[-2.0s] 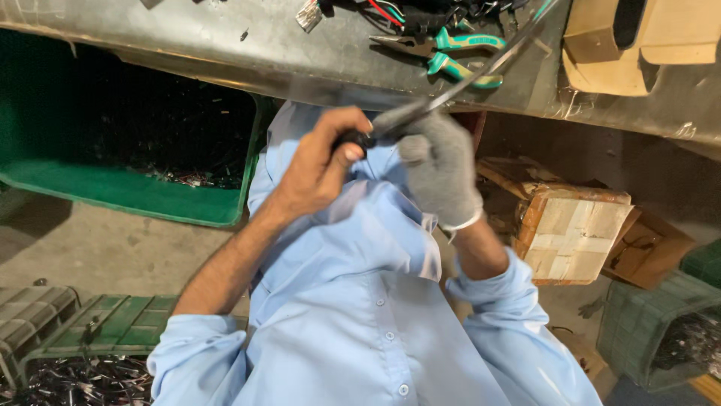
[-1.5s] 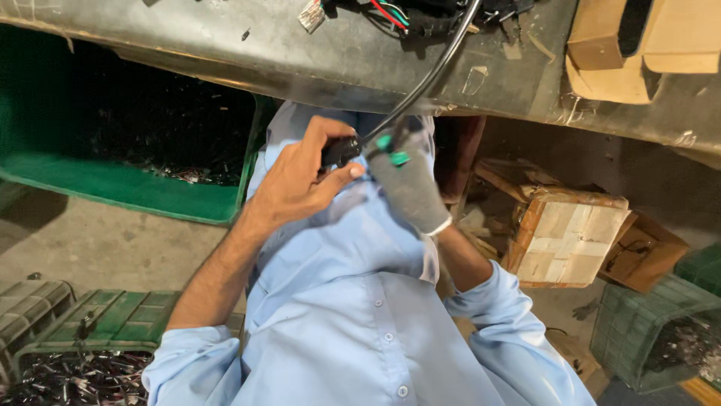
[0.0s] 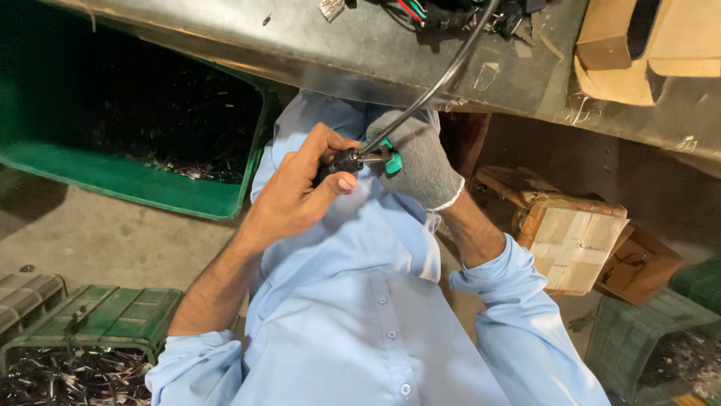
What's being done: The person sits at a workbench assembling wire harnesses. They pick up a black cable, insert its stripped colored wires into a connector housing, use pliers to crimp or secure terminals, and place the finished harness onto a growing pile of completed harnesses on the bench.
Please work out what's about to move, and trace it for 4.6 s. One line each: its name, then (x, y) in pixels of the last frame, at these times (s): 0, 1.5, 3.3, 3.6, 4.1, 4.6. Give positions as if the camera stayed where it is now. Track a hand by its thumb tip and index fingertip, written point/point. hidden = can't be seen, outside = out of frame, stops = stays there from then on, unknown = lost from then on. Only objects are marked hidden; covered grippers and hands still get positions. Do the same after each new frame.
green and yellow needle-nose pliers: (390, 159) (374, 149) (456, 55) stops
black wire harness with switch: (428, 95) (413, 80) hidden hidden hidden hidden
black wire harness with switch: hidden hidden hidden (408, 87) (401, 138) (444, 91)
left hand: (357, 177)/(349, 149) (348, 152)/(337, 125) outside (380, 96)/(376, 53) (370, 122)/(355, 106) (373, 167)/(372, 135)
right hand: (374, 158)/(372, 138) (349, 155)/(358, 132) (497, 56)/(579, 7) (445, 108)/(446, 97) (400, 161)/(400, 116) (406, 132)/(396, 125)

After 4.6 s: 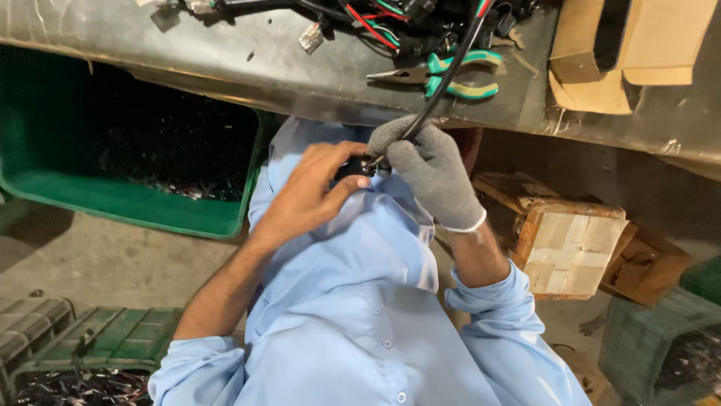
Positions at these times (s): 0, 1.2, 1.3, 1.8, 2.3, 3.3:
green and yellow needle-nose pliers: (434, 76) (434, 76) (434, 76) (440, 101) (377, 164) (379, 172)
black wire harness with switch: (428, 108) (429, 127) (432, 127) (436, 89) (433, 129) (416, 93)
left hand: (364, 183)/(362, 152) (366, 174)/(368, 156) (368, 172)/(373, 156) (358, 133)/(358, 113) (360, 181)/(350, 156) (357, 161)/(339, 131)
right hand: (393, 149)/(383, 143) (368, 171)/(377, 154) (366, 170)/(374, 157) (425, 100)/(459, 68) (362, 173)/(364, 144) (357, 178)/(374, 164)

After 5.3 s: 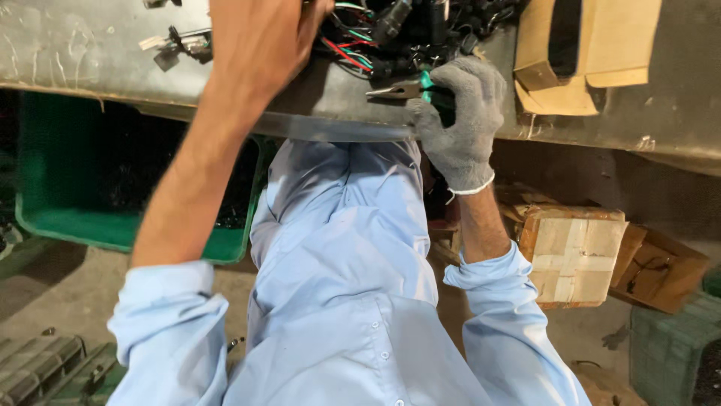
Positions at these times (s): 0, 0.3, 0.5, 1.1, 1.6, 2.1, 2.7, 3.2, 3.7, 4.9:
green and yellow needle-nose pliers: (424, 88) (430, 90) (430, 90) (430, 90) (430, 90) (430, 90) (430, 90) (430, 90) (423, 176) (375, 188)
black wire harness with switch: hidden hidden (410, 160) (387, 181) (417, 122) (449, 171) (431, 140) (434, 137) (421, 138) (398, 115)
right hand: (410, 101)/(441, 78) (502, 97)/(539, 73) (433, 145)/(442, 136) (382, 201)/(380, 165) (387, 169)/(381, 162) (369, 187)/(373, 167) (373, 179)/(375, 166) (375, 176)/(375, 167) (399, 175)/(403, 166) (361, 200)/(372, 181)

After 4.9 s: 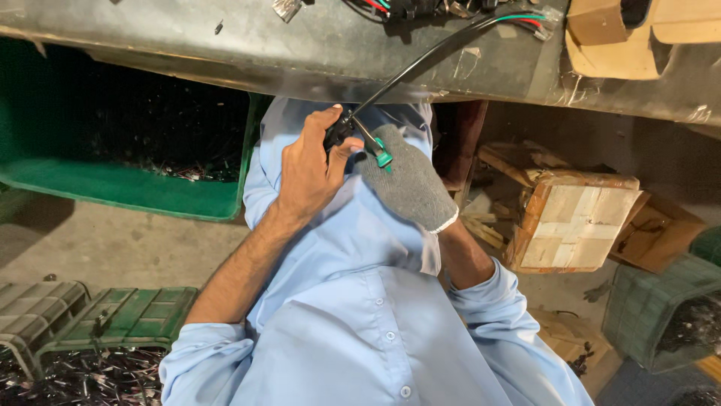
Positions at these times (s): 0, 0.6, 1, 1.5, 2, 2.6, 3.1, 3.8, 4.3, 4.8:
green and yellow needle-nose pliers: (381, 153) (371, 140) (390, 149) (375, 150) (437, 50) (446, 47) stops
black wire harness with switch: (412, 67) (414, 68) (469, 90) (412, 65) hidden hidden hidden hidden hidden hidden
black wire harness with switch: hidden hidden hidden hidden hidden outside (357, 141) (333, 120) (463, 100) (479, 138)
left hand: (358, 141)/(336, 109) (353, 128)/(335, 97) (354, 150)/(353, 128) (339, 142)/(316, 119) (203, 51)/(154, 26) (355, 62)/(375, 62) (343, 150)/(317, 113) (252, 113)/(196, 69) (361, 155)/(357, 138) (361, 153)/(363, 132)
right hand: (364, 164)/(376, 143) (351, 153)/(370, 135) (371, 149)/(373, 124) (362, 162)/(366, 133) (404, 69)/(444, 18) (441, 115)/(469, 69) (383, 146)/(380, 127) (375, 146)/(366, 124) (392, 135)/(384, 128) (368, 158)/(377, 140)

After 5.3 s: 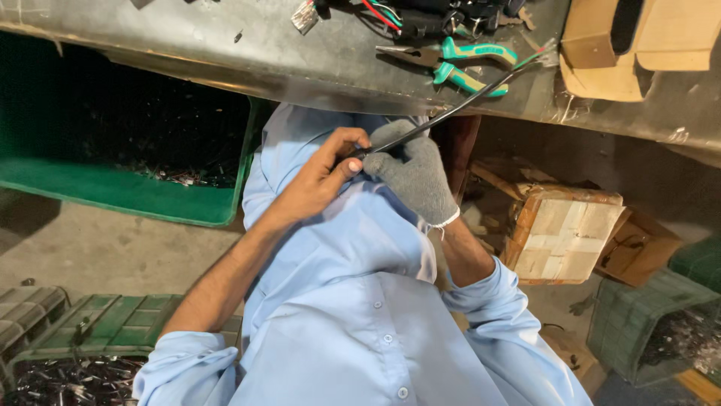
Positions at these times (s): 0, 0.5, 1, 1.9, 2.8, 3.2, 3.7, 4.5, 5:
green and yellow needle-nose pliers: (446, 61) (446, 61) (434, 154) (382, 154) (378, 164) (374, 163) (367, 151) (382, 158) (441, 62)
black wire harness with switch: (442, 117) (449, 97) (436, 101) (410, 97) (407, 93) (418, 91) (412, 87) (368, 80) hidden
left hand: (362, 161)/(366, 145) (366, 151)/(363, 125) (372, 180)/(361, 137) (352, 168)/(340, 139) (353, 160)/(334, 128) (352, 144)/(346, 118) (354, 139)/(339, 104) (334, 147)/(296, 111) (229, 85)/(197, 60)
right hand: (367, 161)/(374, 147) (388, 138)/(404, 117) (409, 135)/(410, 124) (363, 154)/(366, 129) (363, 176)/(374, 155) (354, 166)/(369, 156) (343, 156)/(360, 143) (362, 167)/(377, 143) (408, 85)/(446, 39)

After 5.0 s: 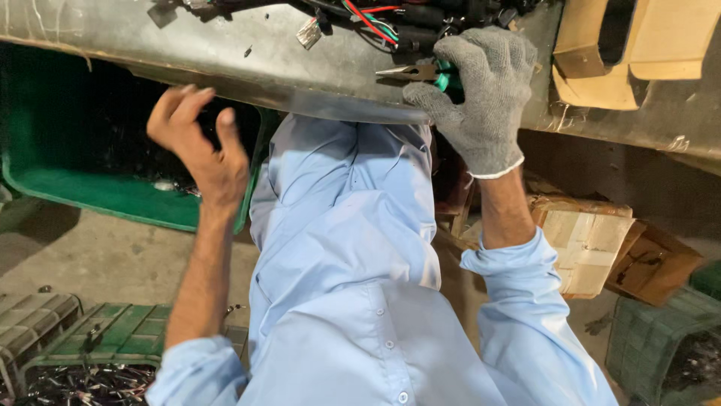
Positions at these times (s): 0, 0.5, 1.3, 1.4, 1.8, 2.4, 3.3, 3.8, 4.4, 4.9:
green and yellow needle-nose pliers: (439, 74) (445, 72) (445, 72) (445, 72) (445, 72) (445, 72) (445, 72) (445, 72) (381, 163) (388, 171)
black wire harness with switch: hidden hidden (380, 154) (382, 161) (425, 105) (469, 139) (448, 127) (435, 87) (437, 124) (412, 104)
right hand: (409, 97)/(444, 53) (492, 100)/(506, 57) (389, 167)/(384, 138) (384, 170)/(377, 143) (399, 136)/(393, 138) (381, 169)/(391, 149) (388, 171)/(395, 162) (420, 123)/(457, 87) (370, 172)/(370, 149) (368, 182)/(379, 161)

